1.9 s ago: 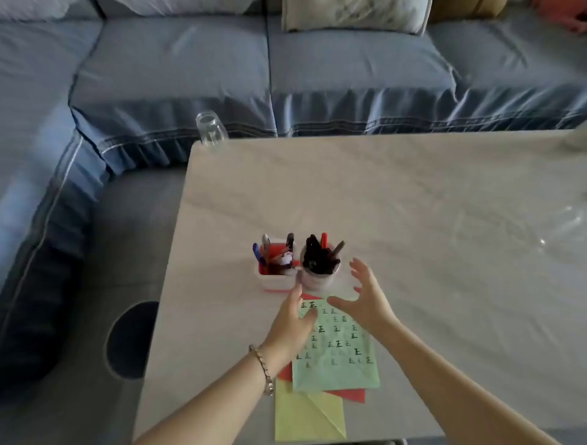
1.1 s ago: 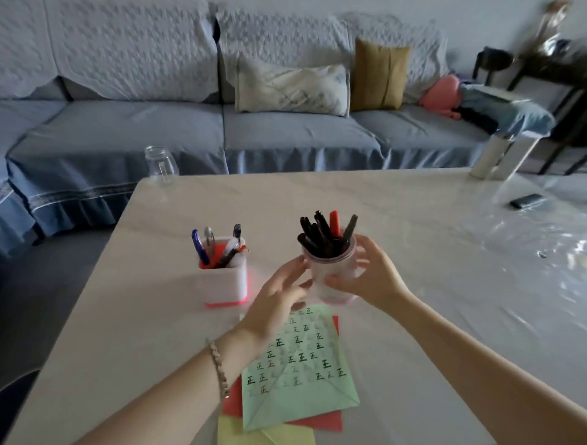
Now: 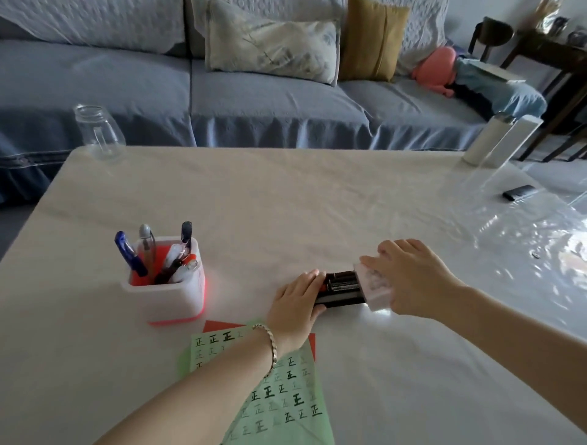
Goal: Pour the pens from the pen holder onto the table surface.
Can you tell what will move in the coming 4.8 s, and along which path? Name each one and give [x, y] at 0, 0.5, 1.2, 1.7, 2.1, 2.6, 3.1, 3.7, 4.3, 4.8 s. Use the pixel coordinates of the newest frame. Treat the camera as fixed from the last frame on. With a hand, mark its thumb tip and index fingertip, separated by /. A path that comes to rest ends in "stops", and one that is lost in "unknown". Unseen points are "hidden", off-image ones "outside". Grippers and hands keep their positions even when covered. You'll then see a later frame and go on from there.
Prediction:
round translucent pink pen cup: [381, 284] [419, 269] [243, 267] stops
square white and red pen holder: [169, 284] [169, 284] [169, 286] [205, 312] [388, 328] [394, 290] [465, 302] [434, 297] [479, 292] [457, 306]
bunch of assorted pens: [160, 256] [160, 256] [160, 256] [194, 295] [345, 311] [354, 300] [381, 305] [394, 319] [380, 311] [373, 313]
dark gel click pen: hidden hidden hidden hidden hidden hidden [350, 262] [371, 249] stops
left hand: [324, 297]/[324, 263] [324, 304]/[320, 257] [184, 295]/[171, 260] [209, 369]/[197, 283] [344, 350]/[291, 280] [367, 317]/[353, 281] [350, 311]/[353, 284] [395, 319]/[390, 280] [346, 302]/[341, 292] [359, 293]/[338, 264]
right hand: [386, 288]/[353, 253] [398, 295]/[420, 221] [222, 291]/[258, 239] [196, 390]/[227, 254] [372, 372]/[363, 285] [406, 331]/[375, 270] [496, 339]/[452, 274] [446, 331]/[423, 261] [488, 335]/[485, 254] [424, 350]/[495, 264]

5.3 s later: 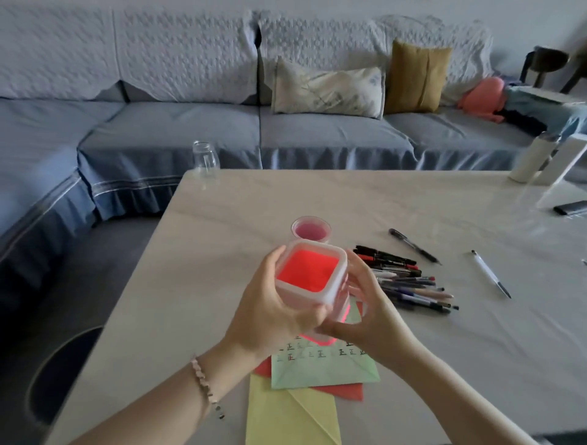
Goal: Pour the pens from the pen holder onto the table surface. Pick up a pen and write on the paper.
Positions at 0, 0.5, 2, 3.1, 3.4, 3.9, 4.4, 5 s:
square white and red pen holder: [312, 289] [244, 251] stops
white click pen with pink end: hidden [344, 273] [354, 310] [307, 341] stops
left hand: [336, 312]/[303, 245] [263, 259]/[238, 224] [298, 370]/[290, 335] [287, 378]/[288, 332] stops
right hand: [308, 331]/[333, 251] [368, 279]/[356, 269] [391, 291]/[356, 305] [298, 336]/[306, 360] [296, 339]/[302, 360] [292, 339]/[299, 360] stops

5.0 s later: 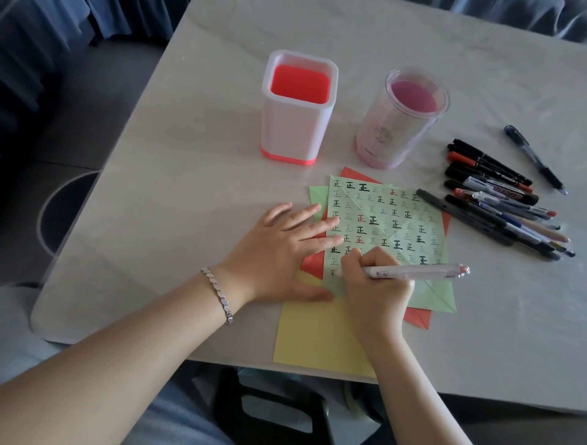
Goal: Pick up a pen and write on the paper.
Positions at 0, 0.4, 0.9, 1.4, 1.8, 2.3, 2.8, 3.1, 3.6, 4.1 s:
white click pen with pink end: [404, 272] [400, 272] [451, 281] [551, 324] [511, 297] [474, 270] [290, 198] [279, 199] stops
thin black and silver marker: [503, 228] [503, 228] [503, 228] [503, 228] [503, 228] [503, 228] [494, 215] [499, 208] [446, 239] [423, 245]
left hand: [337, 290]/[342, 234] [336, 291]/[342, 234] [338, 292]/[342, 234] [343, 291]/[343, 235] [343, 292]/[343, 237] [464, 277]/[472, 225] [272, 199]/[271, 201] [352, 215]/[363, 173] [420, 250]/[404, 253] [404, 247]/[391, 267]
right hand: [351, 252]/[360, 281] [347, 251]/[354, 282] [395, 233]/[389, 248] [557, 229]/[517, 289] [471, 218]/[492, 274] [439, 265]/[437, 264] [503, 222]/[511, 212] [493, 222]/[495, 210] [493, 208]/[470, 196] [397, 224]/[401, 274]

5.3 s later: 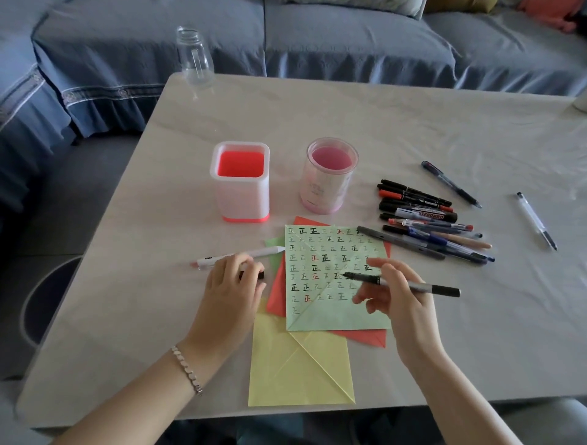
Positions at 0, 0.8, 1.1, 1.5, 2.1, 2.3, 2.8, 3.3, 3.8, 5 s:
thin black and silver marker: [404, 284] [353, 300] [357, 303] [350, 302] [351, 302] [353, 303] [351, 301] [353, 303] [386, 297] [416, 289]
black marker cap: [254, 275] [241, 276] [241, 276] [241, 276] [241, 276] [241, 276] [241, 276] [241, 276] [241, 276] [317, 285]
left hand: [257, 280]/[257, 274] [296, 341]/[309, 322] [295, 342]/[308, 323] [295, 343]/[309, 323] [294, 343]/[309, 322] [295, 343]/[310, 322] [295, 342]/[310, 322] [294, 342]/[309, 321] [268, 302]/[280, 286] [341, 288]/[345, 282]
right hand: [380, 267]/[363, 262] [322, 284]/[332, 309] [326, 288]/[335, 312] [320, 287]/[328, 310] [321, 293]/[332, 312] [322, 293]/[333, 313] [321, 290]/[330, 312] [323, 296]/[336, 313] [344, 270]/[353, 295] [409, 259]/[401, 286]

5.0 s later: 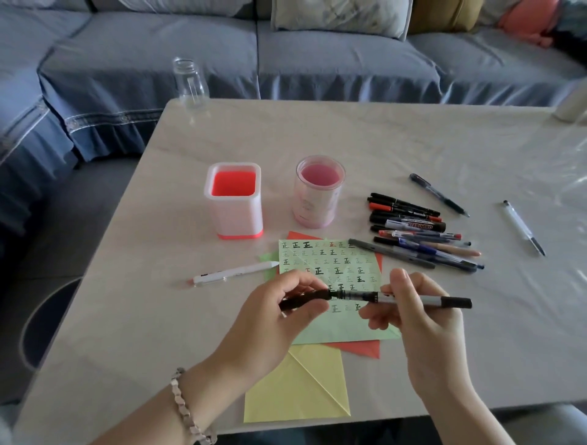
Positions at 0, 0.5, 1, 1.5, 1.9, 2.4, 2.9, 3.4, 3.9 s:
thin black and silver marker: [400, 298] [416, 313] [248, 247] [232, 253] stops
black marker cap: [305, 298] [377, 318] [226, 254] [209, 258] stops
dark gray marker pen: [392, 253] [392, 253] [372, 248] [358, 251] [375, 272] [375, 290] [401, 308] [398, 313] [372, 311]
small gray pen cap: hidden hidden hidden [333, 299] hidden hidden hidden [241, 306] [241, 306]
left hand: [329, 300]/[332, 294] [381, 316]/[378, 320] [228, 260]/[232, 252] [330, 274]/[327, 259] [345, 289]/[354, 302] [336, 308]/[341, 310] [258, 311]/[264, 292] [300, 355]/[309, 336] [304, 357]/[312, 334]
right hand: [391, 269]/[385, 296] [399, 295]/[396, 318] [383, 243]/[373, 231] [351, 239]/[350, 235] [314, 264]/[336, 291] [320, 278]/[348, 305] [364, 286]/[369, 299] [350, 286]/[342, 297] [327, 291]/[337, 322]

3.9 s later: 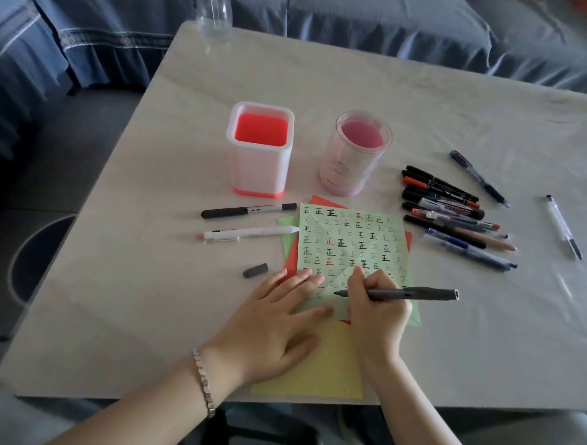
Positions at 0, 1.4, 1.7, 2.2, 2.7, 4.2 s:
dark gray marker pen: [398, 294] [393, 293] [395, 293] [392, 292] [409, 294] [473, 306]
small gray pen cap: [255, 271] [255, 271] [255, 271] [255, 271] [255, 271] [363, 297]
left hand: [320, 331]/[328, 308] [321, 330]/[329, 307] [321, 330]/[329, 307] [321, 330]/[329, 306] [321, 330]/[331, 307] [378, 313]/[369, 299]
right hand: [353, 266]/[360, 301] [352, 276]/[363, 304] [354, 276]/[363, 303] [350, 277]/[360, 304] [366, 275]/[369, 302] [431, 280]/[418, 302]

